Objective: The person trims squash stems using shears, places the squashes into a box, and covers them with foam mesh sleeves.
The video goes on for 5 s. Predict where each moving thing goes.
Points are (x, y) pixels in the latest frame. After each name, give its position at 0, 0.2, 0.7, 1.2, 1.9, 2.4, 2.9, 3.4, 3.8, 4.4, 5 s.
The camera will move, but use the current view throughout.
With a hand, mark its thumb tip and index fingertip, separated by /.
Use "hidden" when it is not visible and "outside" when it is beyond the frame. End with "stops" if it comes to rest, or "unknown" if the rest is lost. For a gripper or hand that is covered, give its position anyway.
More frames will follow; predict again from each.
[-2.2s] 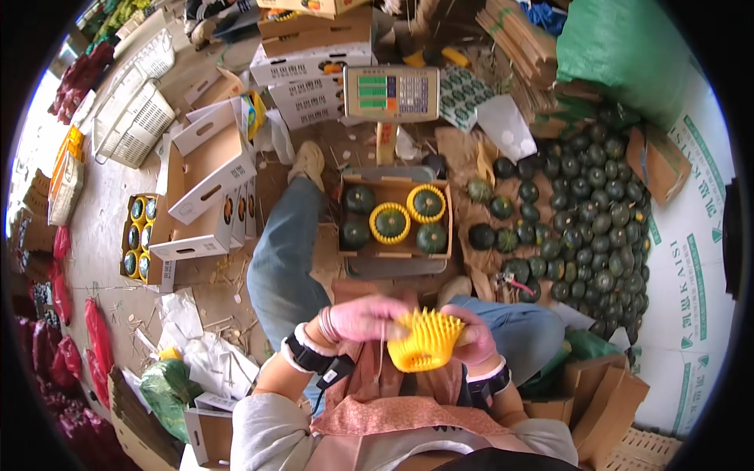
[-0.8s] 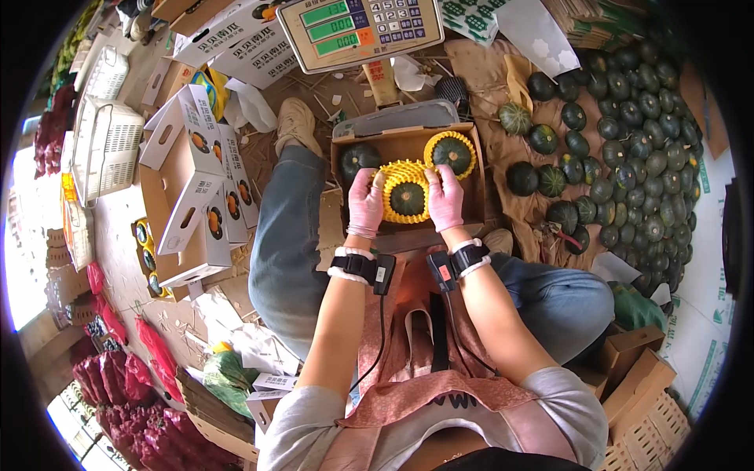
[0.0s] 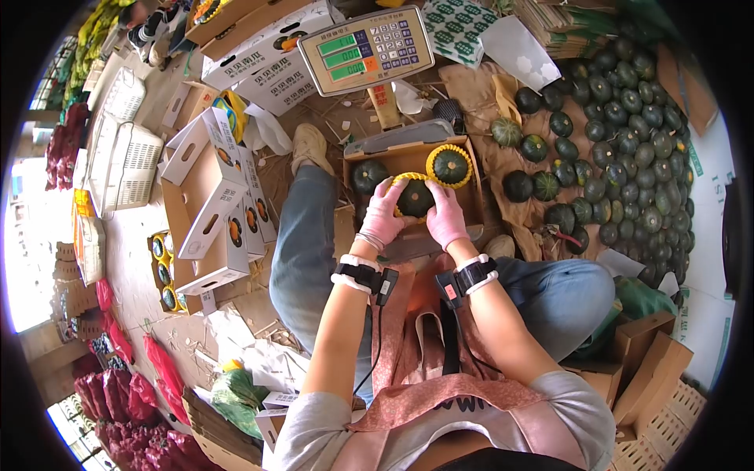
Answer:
yellow foam mesh sleeve: (412, 194) (414, 193) (455, 215) (446, 205) (455, 207) stops
dark green squash: (415, 198) (415, 197) (458, 209) (448, 205) (455, 207) stops
sheet of green stickers: (456, 29) (456, 29) (456, 29) (456, 29) (456, 29) (451, 23) (444, 19) (441, 22) (485, 30) (495, 37) (475, 47)
left hand: (414, 221)/(406, 179) (416, 221)/(405, 175) (443, 251)/(435, 222) (441, 259)/(441, 244) (284, 225)/(290, 179) (316, 174)/(314, 158) (306, 168)/(301, 157) (305, 172)/(299, 163) (305, 178)/(299, 169) stops
right hand: (434, 209)/(429, 182) (434, 203)/(430, 178) (449, 231)/(458, 191) (438, 222)/(449, 184) (493, 75)/(492, 62) (462, 45)/(482, 45) (460, 34)/(454, 34) (451, 39)/(446, 43) (481, 65)/(480, 62) (486, 81)/(488, 63) (481, 58)/(482, 56)

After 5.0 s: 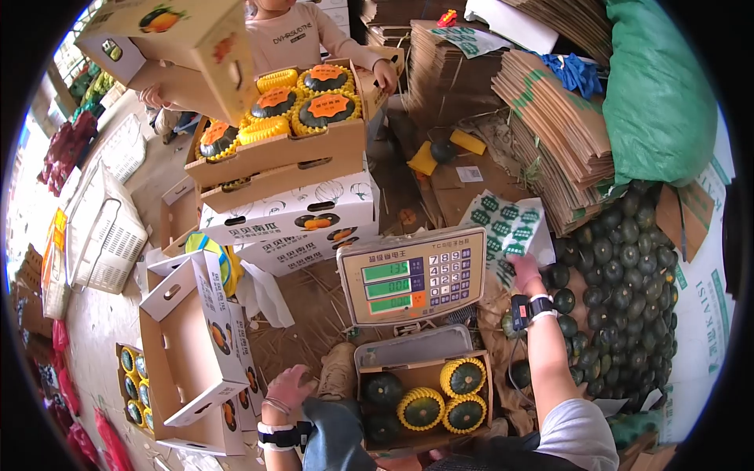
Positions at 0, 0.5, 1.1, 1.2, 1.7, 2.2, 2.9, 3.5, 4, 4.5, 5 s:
yellow foam mesh sleeve: (423, 159) (423, 159) (423, 159) (423, 159) (423, 159) (423, 159) (415, 139) (387, 141) (412, 104) (423, 95) (556, 241)
sheet of green stickers: (501, 233) (504, 224) (500, 216) (502, 212) (542, 246) (494, 279) stops
printed tan box lid: (383, 77) (383, 77) (383, 77) (383, 77) (383, 77) (383, 77) (383, 77) (396, 64) (384, 73) (381, 59) (487, 157)
left hand: (313, 384)/(304, 368) (313, 384)/(304, 369) (313, 389)/(304, 374) (313, 390)/(304, 375) (311, 392)/(303, 377) (301, 396)/(294, 384) (296, 369)/(286, 359) (297, 367)/(289, 357) (302, 374)/(292, 364) (301, 375)/(291, 365) (308, 378)/(300, 366)
right hand: (509, 253)/(509, 249) (511, 242)/(510, 237) (512, 234)/(512, 231) (515, 238)/(513, 236) (547, 277)/(546, 270) (475, 224)/(476, 208) (426, 122)/(425, 117) (388, 99)/(381, 102) (413, 73)/(397, 79) (437, 67)/(412, 69) (549, 181)/(531, 178)

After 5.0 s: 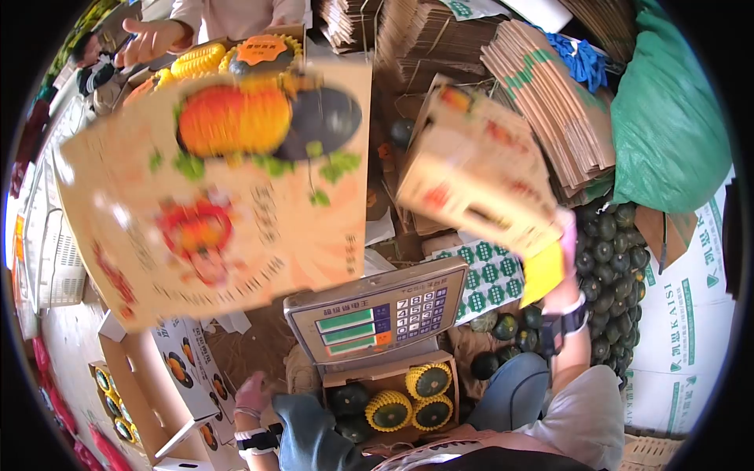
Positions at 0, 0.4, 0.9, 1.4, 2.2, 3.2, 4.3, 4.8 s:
dark green squash: (349, 399) (349, 399) (349, 399) (349, 399) (349, 399) (349, 399) (349, 399) (372, 414)
yellow foam mesh sleeve: (543, 272) (496, 292) (424, 258) (482, 262) (490, 350) outside outside (354, 400)
printed tan box lid: (481, 168) (460, 201) (459, 181) (478, 188) stops
printed tan box lid: (218, 194) (218, 194) (218, 194) (240, 202) (215, 103) stops
left hand: (274, 389)/(263, 376) (274, 392)/(264, 378) (257, 368)/(247, 355) (186, 335)/(194, 299) outside/(279, 446) outside outside (338, 405)/(330, 402)
right hand: (551, 206)/(529, 197) (521, 245)/(499, 233) (445, 217)/(449, 219) (457, 218)/(461, 218) (506, 361)/(519, 357) outside outside (353, 389)/(353, 379)

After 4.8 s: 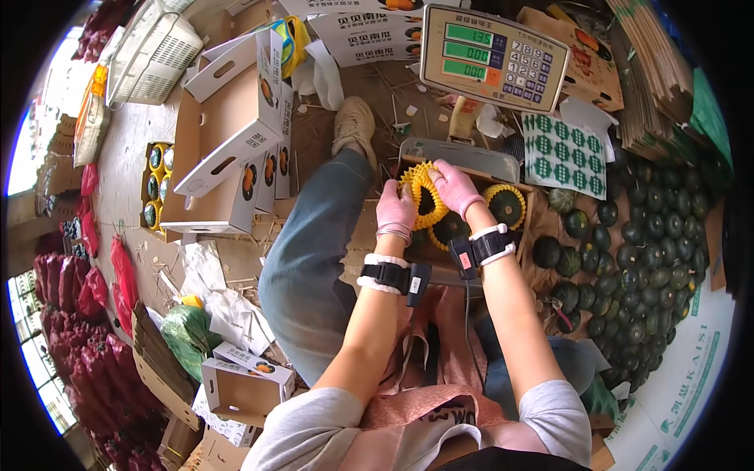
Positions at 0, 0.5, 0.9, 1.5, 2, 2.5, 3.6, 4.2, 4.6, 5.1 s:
dark green squash: (436, 211) (453, 238) (450, 227) (456, 224) (456, 220) (419, 181) stops
dark green squash: (404, 227) (404, 227) (404, 227) (404, 227) (404, 227) (404, 227) (404, 227) (406, 222) (412, 224) (437, 238)
yellow foam mesh sleeve: (422, 194) (453, 230) (451, 220) (456, 220) (448, 213) (416, 178) (422, 185) stops
green woven sack: (598, 398) (598, 398) (598, 398) (598, 398) (598, 398) (598, 398) (529, 370) (531, 385) (525, 373) (544, 383)
left hand: (406, 184)/(398, 183) (442, 221)/(442, 213) (436, 196)/(432, 196) (453, 241)/(452, 202) (406, 245)/(419, 193) (393, 217)/(396, 205) (401, 258)/(398, 239) (411, 234)/(410, 207) (416, 244)/(416, 203) (445, 258)/(445, 220)
right hand: (430, 171)/(432, 167) (478, 220)/(481, 214) (480, 206)/(483, 209) (477, 235)/(478, 215) (431, 234)/(478, 188) (405, 203)/(427, 167) (516, 374)/(519, 370) (527, 395)/(531, 393) (512, 387)/(527, 388) (524, 379)/(532, 379)

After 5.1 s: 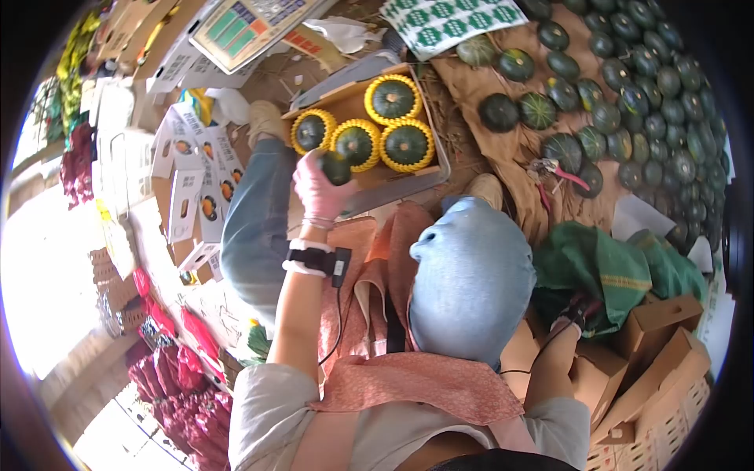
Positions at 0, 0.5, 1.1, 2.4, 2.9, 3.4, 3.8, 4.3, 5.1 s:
dark green squash: (335, 167) (382, 145) (382, 145) (382, 145) (394, 150) (389, 148) (396, 145) (313, 177) (326, 169)
yellow foam mesh sleeve: hidden (533, 311) (344, 374) (351, 330) (389, 144) (386, 147) (393, 144) (315, 182) (330, 167)
green woven sack: (589, 273) (636, 269) stops
left hand: (352, 180)/(321, 150) (383, 201)/(377, 190) (347, 416)/(351, 385) (314, 299)/(331, 302) (367, 136)/(368, 135) (369, 138)/(359, 123) (395, 168)/(376, 125) (313, 206)/(300, 155) (327, 182)/(317, 154)
right hand: (575, 275)/(587, 271) (534, 312)/(548, 306) (350, 420)/(377, 359) (394, 324)/(377, 295) (405, 121)/(413, 119) (411, 133)/(408, 121) (426, 146)/(410, 125) (349, 164)/(352, 140) (324, 219)/(313, 198)

